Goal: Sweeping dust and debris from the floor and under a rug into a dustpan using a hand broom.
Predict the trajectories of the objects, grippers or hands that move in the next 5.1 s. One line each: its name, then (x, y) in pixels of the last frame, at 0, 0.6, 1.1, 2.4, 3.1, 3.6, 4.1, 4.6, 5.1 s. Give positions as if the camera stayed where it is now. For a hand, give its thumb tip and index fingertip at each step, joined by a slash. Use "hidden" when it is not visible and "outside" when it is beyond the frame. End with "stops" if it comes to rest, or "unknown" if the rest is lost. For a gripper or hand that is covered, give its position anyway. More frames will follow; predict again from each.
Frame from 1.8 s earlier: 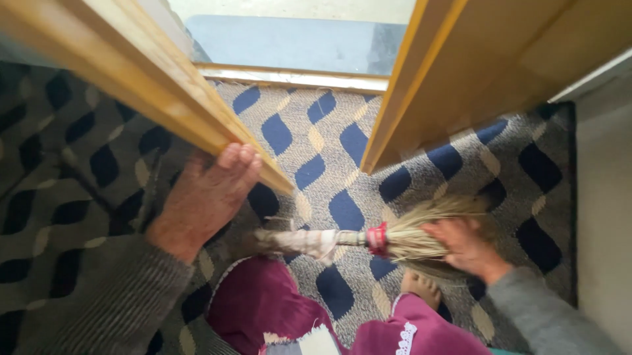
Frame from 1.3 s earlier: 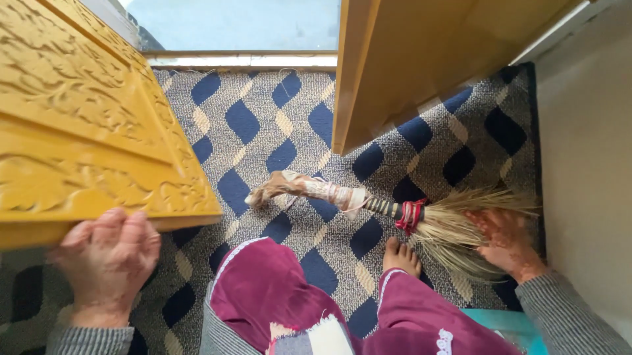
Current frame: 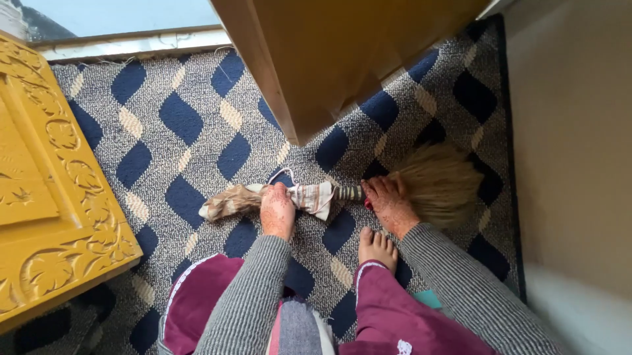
straw hand broom with cloth-wrapped handle: (355, 194) (342, 198) (320, 202) (349, 193) (369, 175) (392, 161) (380, 231) (361, 225) (381, 216)
yellow door with plain panel: (341, 54) (341, 54) (341, 54) (341, 54) (341, 54) (341, 54) (341, 54) (341, 54) outside
large navy and beige patterned rug: (257, 163) (257, 163) (257, 163) (257, 163) (257, 163) (257, 163) (257, 163) (257, 163) (374, 142)
left hand: (290, 194)/(287, 192) (256, 205)/(263, 218) (231, 177)/(236, 177) (297, 173)/(285, 180) (305, 236)/(296, 223) (318, 245)/(317, 228) (290, 243)/(275, 235) (280, 223)/(268, 214) (276, 144)/(277, 153)
right hand: (374, 209)/(362, 180) (368, 221)/(366, 191) (345, 230)/(341, 198) (368, 218)/(363, 193) (384, 174)/(373, 161) (419, 168)/(418, 159) (464, 158)/(456, 163) (500, 73)/(509, 59) (476, 71)/(487, 62)

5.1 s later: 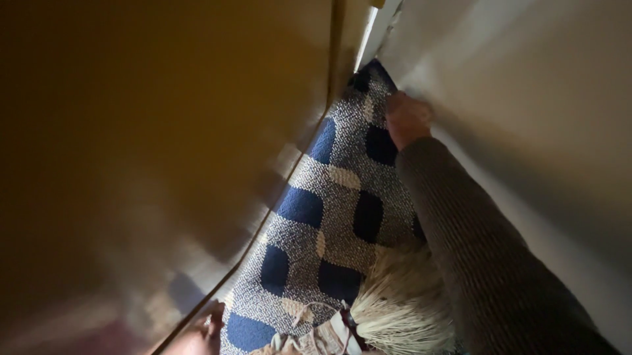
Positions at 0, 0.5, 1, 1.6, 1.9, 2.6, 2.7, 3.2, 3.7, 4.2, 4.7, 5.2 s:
yellow door with plain panel: (143, 148) (162, 132) (176, 120) (177, 117) (179, 116) (186, 115) (184, 116) (173, 125) (160, 139) (158, 145) (163, 139) (163, 139)
large navy and beige patterned rug: (321, 237) (312, 235) (311, 232) (309, 228) (310, 228) (306, 228) (306, 230) (284, 249) (265, 267) (257, 287) (252, 275) (260, 285)
left hand: (218, 305)/(226, 306) (185, 273)/(191, 268) (174, 257)/(175, 251) (169, 254)/(173, 251) (165, 249)/(170, 246) (159, 231)/(159, 228) (159, 233)/(158, 227) (151, 235)/(157, 227) (158, 228)/(147, 234) (172, 236)/(165, 241) (303, 309)/(301, 297) (341, 347)/(331, 319)
right hand: (391, 111)/(397, 97) (398, 98)/(399, 107) (401, 94)/(400, 111) (389, 81)/(391, 91) (389, 81)/(391, 98) (384, 88)/(383, 82) (379, 107)/(381, 120) (385, 225)/(363, 219) (396, 287)/(372, 283) (411, 310)/(393, 308) (401, 289)/(388, 282) (410, 288)/(398, 280)

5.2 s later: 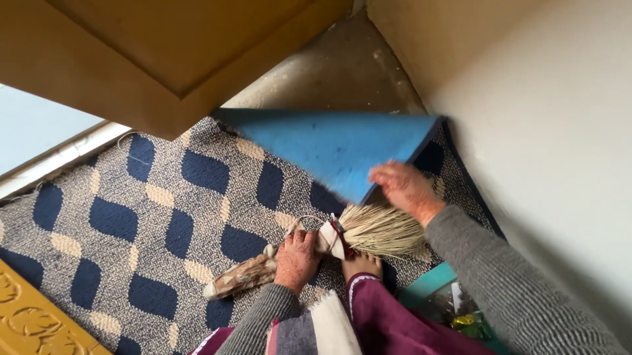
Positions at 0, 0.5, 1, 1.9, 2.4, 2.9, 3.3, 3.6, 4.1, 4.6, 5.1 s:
straw hand broom with cloth-wrapped handle: (328, 239) (339, 235) (339, 235) (339, 235) (326, 238) (309, 240) (305, 230) (307, 227) (292, 229) (216, 248) (125, 324)
teal plastic dustpan: (449, 306) (449, 306) (449, 306) (449, 306) (449, 306) (449, 306) (449, 306) (459, 303) (447, 259) (396, 204) (295, 192)
large navy and beige patterned rug: (247, 202) (284, 181) (303, 172) (235, 203) stops
left hand: (321, 257)/(312, 233) (279, 169)/(261, 138) (301, 111)/(281, 84) (281, 206)/(276, 187) (265, 302)/(251, 271) (268, 295)/(264, 271) (266, 289)/(258, 267) (266, 286)/(258, 267) (254, 286)/(244, 269) (182, 326)/(170, 309) outside
right hand: (384, 185)/(374, 180) (400, 77)/(413, 48) (330, 70)/(334, 36) (358, 159)/(358, 146) (339, 265)/(314, 230) (340, 283)/(317, 264) (508, 351)/(530, 333) outside/(516, 344) (466, 329)/(490, 312) (428, 280)/(442, 254) (361, 236)/(367, 205)

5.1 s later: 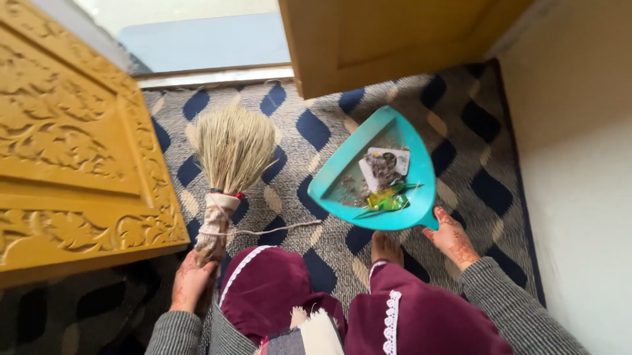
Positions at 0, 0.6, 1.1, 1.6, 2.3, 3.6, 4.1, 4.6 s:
straw hand broom with cloth-wrapped handle: (223, 200) (212, 163) (198, 146) (148, 258) outside outside outside outside
teal plastic dustpan: (377, 176) (314, 171) (318, 144) (279, 207) outside outside stops
small patterned mat with blue backing: hidden hidden hidden hidden outside outside (26, 325) outside
left hand: (212, 263)/(207, 248) (230, 214)/(218, 217) (239, 201)/(232, 203) (216, 335)/(213, 334) outside outside outside outside
right hand: (424, 228)/(438, 208) (388, 181)/(379, 159) (408, 171)/(406, 143) (401, 242)/(403, 204) outside outside outside outside

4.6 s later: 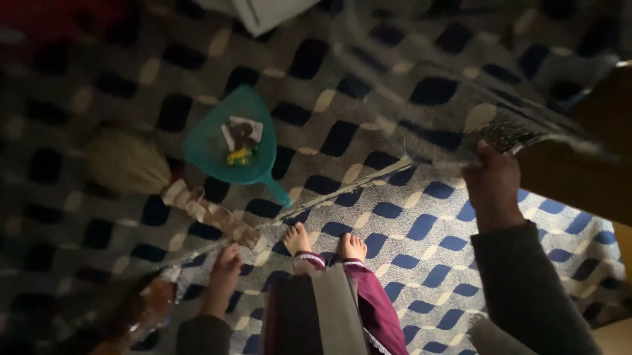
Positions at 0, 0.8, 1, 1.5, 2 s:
small patterned mat with blue backing: (464, 94) outside outside outside outside
left hand: (237, 265)/(238, 258) (455, 288)/(567, 279) (405, 277)/(475, 273) (369, 318)/(396, 320) outside/(369, 342)
right hand: (456, 165)/(474, 144) outside outside outside outside

